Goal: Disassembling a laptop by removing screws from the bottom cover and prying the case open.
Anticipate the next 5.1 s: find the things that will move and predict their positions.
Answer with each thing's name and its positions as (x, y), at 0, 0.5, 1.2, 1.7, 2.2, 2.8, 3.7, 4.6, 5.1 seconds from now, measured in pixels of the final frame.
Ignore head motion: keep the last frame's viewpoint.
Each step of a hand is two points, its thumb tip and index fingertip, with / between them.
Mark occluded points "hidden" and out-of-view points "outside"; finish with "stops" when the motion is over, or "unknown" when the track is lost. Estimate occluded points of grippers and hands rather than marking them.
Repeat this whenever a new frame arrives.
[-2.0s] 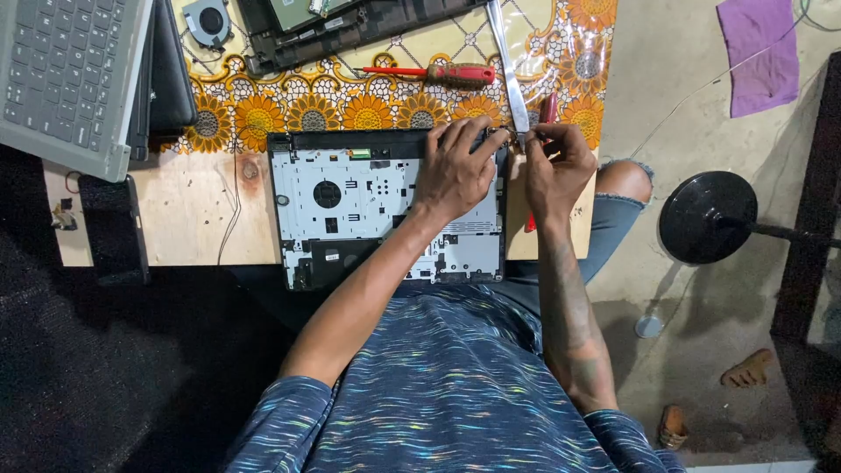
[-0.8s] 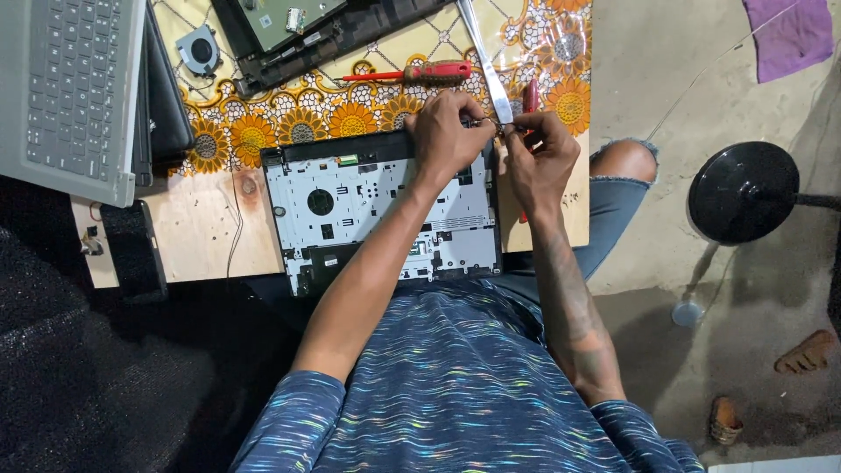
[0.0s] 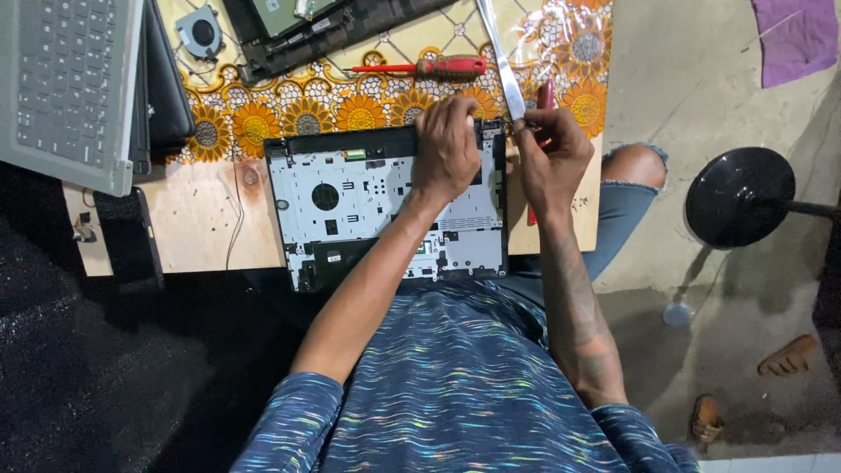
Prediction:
black laptop chassis with silver metal plate: (388, 206) (388, 206) (388, 206) (388, 206) (388, 206) (389, 205) (390, 242) (383, 252) (381, 254)
left hand: (464, 117)/(479, 110) (467, 117)/(480, 111) (466, 117)/(480, 113) (465, 117)/(483, 113) (464, 119)/(484, 114) (473, 132)/(483, 114) (532, 210)/(502, 191) (490, 206)/(488, 189) (494, 212)/(492, 195)
right hand: (519, 122)/(523, 114) (525, 145)/(525, 139) (514, 137)/(514, 132) (511, 147)/(510, 135) (504, 154)/(506, 137) (511, 135)/(509, 125) (536, 191)/(524, 195) (520, 193)/(522, 201) (510, 209)/(514, 219)

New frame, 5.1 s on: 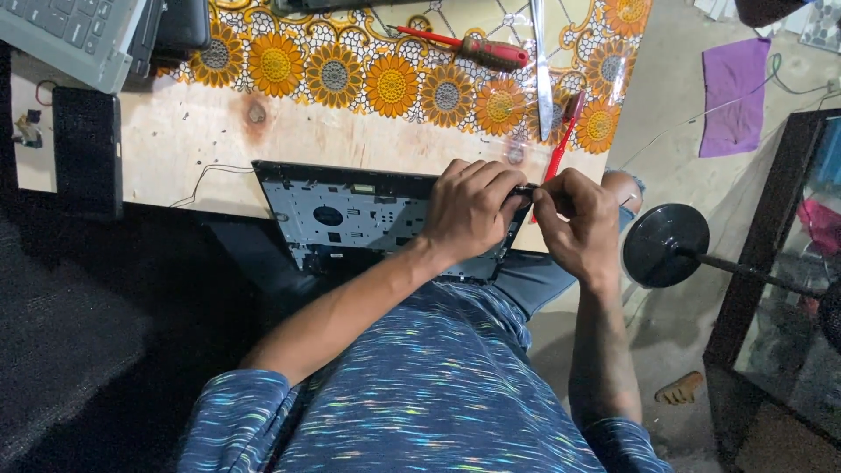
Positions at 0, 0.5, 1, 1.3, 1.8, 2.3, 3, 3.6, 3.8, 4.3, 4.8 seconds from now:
black laptop chassis with silver metal plate: (388, 223) (387, 226) (388, 227) (385, 239) (385, 241) (385, 243) (394, 242) (391, 239) (391, 239) (390, 244) (391, 246)
left hand: (527, 195)/(526, 179) (515, 193)/(525, 186) (534, 209)/(529, 204) (520, 260)/(519, 238) (526, 264)/(519, 259) (519, 267)/(507, 264) (520, 249)/(514, 250) (517, 249)/(513, 247) (519, 254)/(510, 246) (506, 255)/(500, 251) (490, 264)/(496, 266)
right hand: (539, 195)/(541, 206) (527, 190)/(532, 198) (533, 209)/(538, 220) (517, 273)/(516, 276) (502, 314)/(510, 301) (525, 266)/(523, 243) (531, 250)/(524, 236) (532, 243)/(523, 235) (533, 242)/(525, 233) (526, 254)/(527, 243) (526, 267)/(528, 261)

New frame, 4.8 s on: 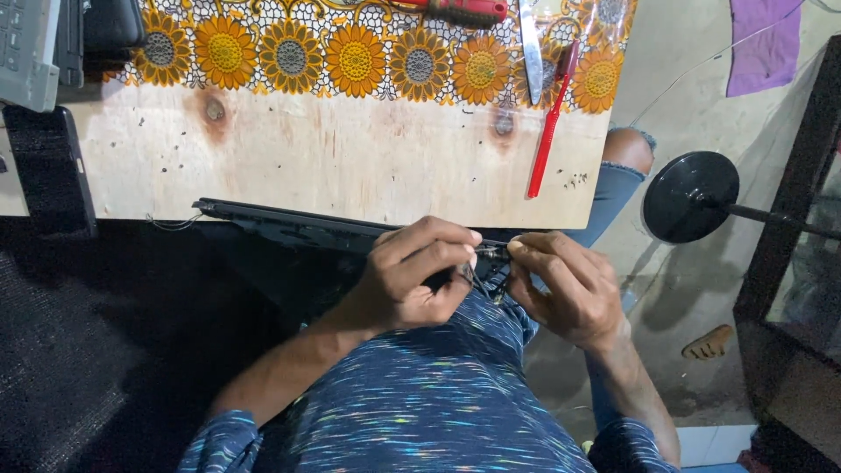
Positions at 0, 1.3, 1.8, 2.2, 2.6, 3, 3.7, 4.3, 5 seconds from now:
black laptop chassis with silver metal plate: (357, 250) (352, 243) (352, 240) (351, 240) (349, 239) (350, 244) (350, 243) (356, 245) (344, 238)
left hand: (465, 263)/(470, 266) (476, 283)/(481, 282) (477, 270)/(481, 271) (478, 264)/(481, 266) (481, 263)/(482, 264) (478, 265)/(485, 267) (473, 262)/(478, 268) (474, 237)/(493, 219) (491, 221)/(501, 214)
right hand: (508, 262)/(508, 256) (491, 244)/(504, 255) (488, 232)/(512, 240) (491, 226)/(511, 232) (499, 253)/(498, 233) (493, 259)/(485, 239) (499, 250)/(494, 228) (513, 254)/(518, 222) (508, 240)/(512, 244)

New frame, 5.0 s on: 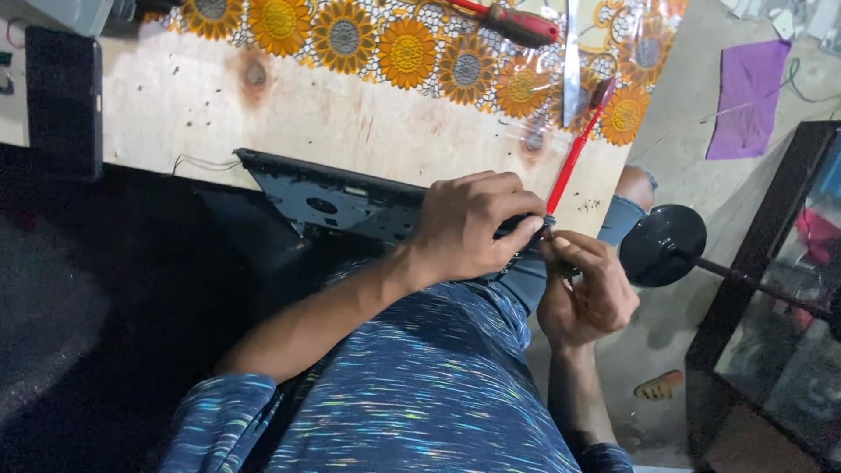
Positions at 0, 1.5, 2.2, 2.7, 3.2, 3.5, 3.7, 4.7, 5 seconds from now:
black laptop chassis with silver metal plate: (386, 217) (388, 216) (387, 215) (391, 218) (401, 220) (403, 222) (401, 221) (405, 235) (406, 238)
left hand: (535, 222)/(544, 217) (532, 220)/(540, 222) (538, 231)/(533, 238) (539, 229)/(533, 241) (548, 235)/(532, 249) (552, 245)/(537, 247) (551, 244)/(541, 246) (551, 243)/(532, 246) (557, 248)/(542, 244)
right hand: (550, 242)/(554, 246) (584, 216)/(572, 211) (553, 235)/(554, 232) (552, 231)/(548, 230) (559, 241)/(566, 242) (564, 243)/(574, 249) (558, 234)/(569, 246) (564, 246)/(561, 238) (579, 251)/(560, 247)

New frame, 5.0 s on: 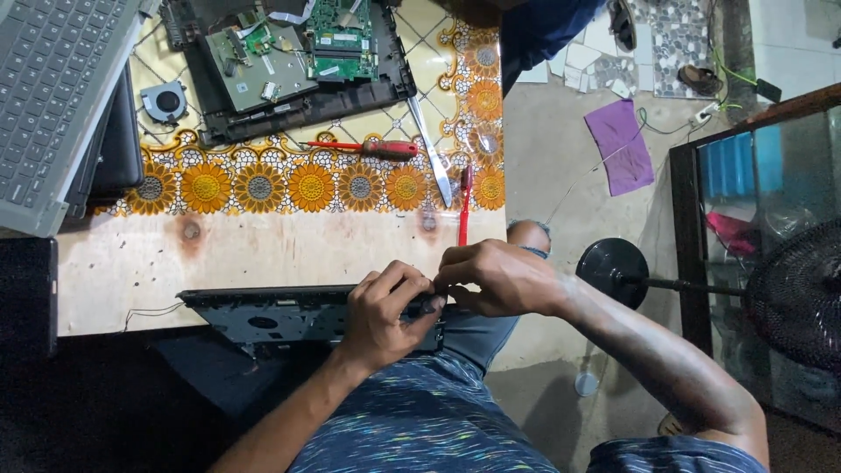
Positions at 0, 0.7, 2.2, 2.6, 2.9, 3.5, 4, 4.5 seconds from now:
right hand: (455, 293)/(441, 295) (453, 296)/(445, 297) (445, 311)/(436, 303) (443, 306)/(438, 299) stops

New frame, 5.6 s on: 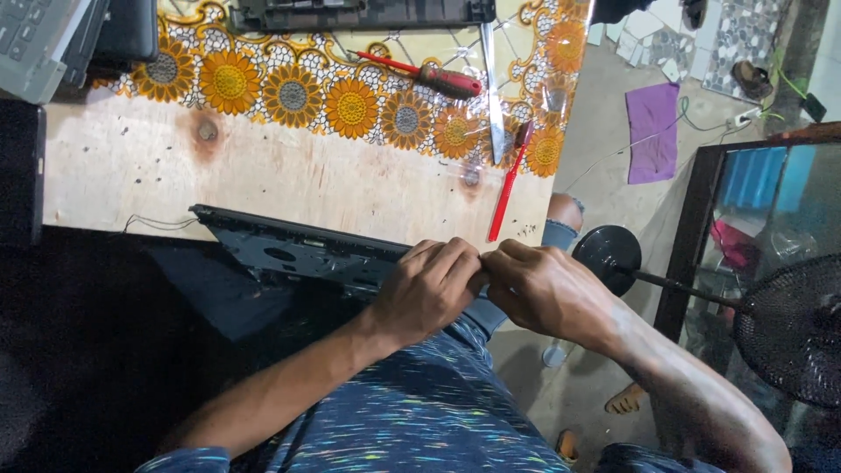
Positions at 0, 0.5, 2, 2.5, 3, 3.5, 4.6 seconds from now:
right hand: (487, 283)/(491, 284) (490, 284)/(482, 276) (487, 279)/(493, 270) (487, 281)/(498, 276) (488, 274)/(504, 283) (474, 278)/(491, 268) (508, 270)/(502, 272)

